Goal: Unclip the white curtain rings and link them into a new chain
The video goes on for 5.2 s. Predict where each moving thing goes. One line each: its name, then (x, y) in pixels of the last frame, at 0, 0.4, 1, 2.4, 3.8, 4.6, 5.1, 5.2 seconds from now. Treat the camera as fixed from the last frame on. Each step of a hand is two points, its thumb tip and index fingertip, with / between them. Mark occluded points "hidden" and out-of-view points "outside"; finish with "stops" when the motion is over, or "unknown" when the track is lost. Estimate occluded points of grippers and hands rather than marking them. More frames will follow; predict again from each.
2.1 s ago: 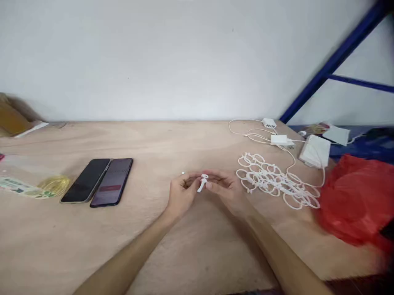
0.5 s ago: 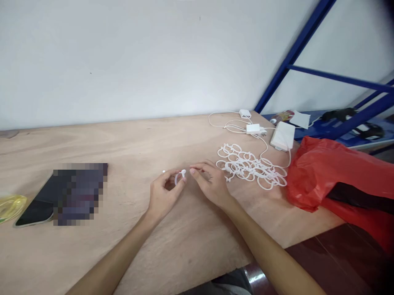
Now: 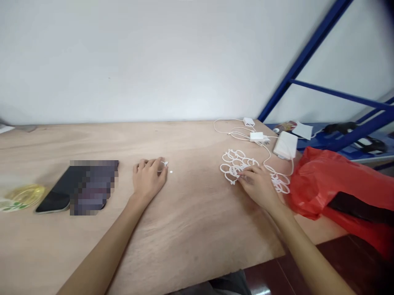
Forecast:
white curtain ring: hidden (202, 172) (187, 184) (191, 191) (159, 165) stops
white curtain ring: hidden hidden hidden hidden (209, 173) (176, 182) (184, 176) (185, 176)
white curtain ring: hidden hidden hidden hidden (212, 167) (193, 166) stops
white curtain ring: hidden hidden hidden hidden (216, 170) (203, 165) stops
left hand: (166, 166)/(165, 159) (180, 172)/(181, 161) (194, 190)/(190, 178) (199, 199)/(197, 186) (180, 178)/(181, 168) (186, 180)/(183, 179) (191, 186)/(190, 173) (192, 186)/(192, 174)
right hand: (240, 176)/(237, 176) (205, 173)/(202, 175) (186, 182)/(188, 179) (193, 179)/(192, 185) (210, 180)/(204, 181) (180, 179)/(174, 176) (184, 174)/(178, 175) (185, 174)/(179, 177)

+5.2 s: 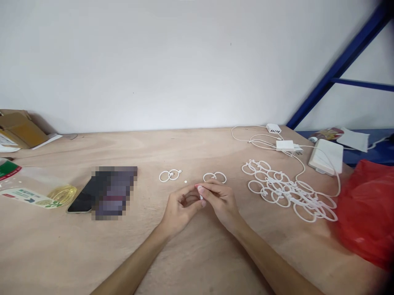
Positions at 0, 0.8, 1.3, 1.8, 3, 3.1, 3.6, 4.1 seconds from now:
white curtain ring: (201, 193) (164, 174) stops
white curtain ring: (209, 178) (210, 180) (196, 184) (200, 191) (178, 180) stops
white curtain ring: (220, 178) (220, 178) (220, 178) (220, 178) (216, 179) (207, 180) (199, 189) (202, 191)
left hand: (207, 201)/(207, 188) (175, 179)/(175, 167) (199, 194)/(194, 174) (206, 198)/(204, 187) (188, 185)/(185, 172) (194, 190)/(193, 176) (202, 197)/(199, 183) (206, 198)/(204, 190)
right hand: (200, 187)/(194, 190) (211, 186)/(206, 184) (198, 186)/(195, 190) (200, 186)/(197, 186) (215, 183)/(212, 185) (207, 184)/(205, 187) (200, 186)/(200, 184) (203, 182)/(199, 189)

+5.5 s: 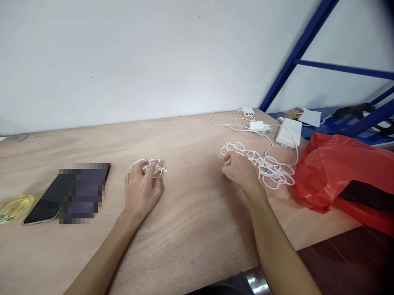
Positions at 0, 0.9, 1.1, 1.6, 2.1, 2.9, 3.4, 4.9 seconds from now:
white curtain ring: (227, 162) (171, 174) (169, 179) (182, 181) (179, 181) (152, 166) stops
white curtain ring: hidden (223, 167) (223, 167) (223, 167) (223, 167) (212, 163) (175, 172) (176, 181)
left hand: (159, 175)/(158, 161) (171, 176)/(171, 172) (176, 181)/(175, 179) (189, 188)/(188, 175) (188, 189)/(188, 176) (167, 176)/(167, 166) (176, 175)/(175, 164) (183, 187)/(186, 173)
right hand: (230, 169)/(226, 160) (178, 181)/(173, 183) (174, 177)/(173, 165) (181, 169)/(179, 175) (179, 171)/(177, 178) (212, 168)/(208, 160) (179, 184)/(184, 178) (176, 173)/(176, 179)

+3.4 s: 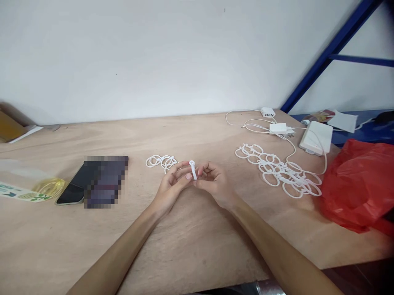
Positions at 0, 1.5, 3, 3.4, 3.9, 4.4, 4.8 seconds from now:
white curtain ring: (193, 170) (193, 179) (171, 167) (171, 167) hidden hidden hidden
white curtain ring: hidden hidden (187, 174) (194, 181) (189, 181) (187, 178) (184, 176)
white curtain ring: hidden (230, 152) (230, 152) (230, 152) (228, 152) (189, 162) (191, 172)
left hand: (192, 173)/(190, 162) (198, 186)/(201, 172) (192, 178)/(194, 166) (196, 184)/(200, 171) (193, 185)/(195, 173) (187, 173)/(187, 162) (194, 177)/(195, 165)
right hand: (194, 182)/(200, 177) (192, 171)/(192, 177) (192, 173)/(191, 166) (193, 172)/(192, 177) (219, 154)/(218, 151) (196, 167)/(192, 169) (196, 166)/(193, 162)

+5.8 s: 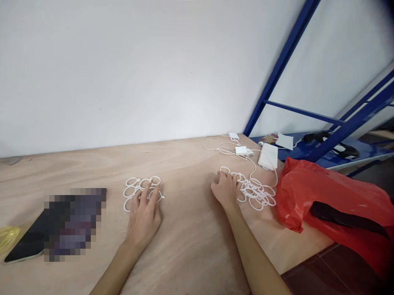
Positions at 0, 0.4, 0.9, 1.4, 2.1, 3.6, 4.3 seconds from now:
white curtain ring: hidden (211, 181) (175, 196) (167, 203) (166, 207) (141, 206) (141, 206)
left hand: (156, 202)/(160, 184) (164, 203)/(166, 189) (177, 208)/(172, 191) (170, 203)/(168, 199) (169, 204)/(173, 203) (134, 194)/(128, 184) (116, 190)/(107, 183)
right hand: (216, 179)/(218, 172) (207, 179)/(205, 168) (182, 189)/(183, 179) (168, 214)/(163, 192) (162, 220)/(160, 209) (197, 185)/(194, 181) (193, 195)/(194, 181)

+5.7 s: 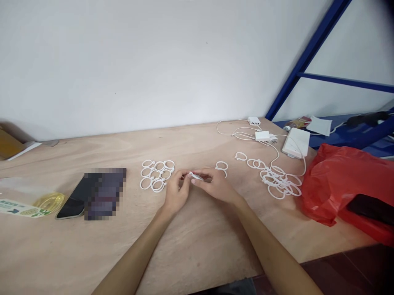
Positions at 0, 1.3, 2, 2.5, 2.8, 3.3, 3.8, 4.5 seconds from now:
white curtain ring: (196, 176) (191, 178) (178, 167) stops
white curtain ring: (222, 166) (222, 166) (204, 170) (194, 175) (198, 172) (199, 185) (196, 171) (197, 178)
white curtain ring: (221, 174) (221, 174) (205, 172) (194, 185) (195, 182) (187, 178) (198, 192) (198, 192)
left hand: (190, 174)/(193, 175) (186, 172)/(188, 172) (184, 176)/(186, 167) (199, 183)/(196, 168) (197, 180)/(197, 174) (186, 173)/(185, 171) (195, 185)/(198, 170) (201, 183)/(200, 171)
right hand: (193, 179)/(188, 174) (192, 176)/(188, 173) (204, 174)/(204, 176) (194, 178)/(195, 180) (201, 170)/(202, 173) (198, 179)/(199, 180) (201, 170)/(202, 173) (196, 170)/(193, 173)

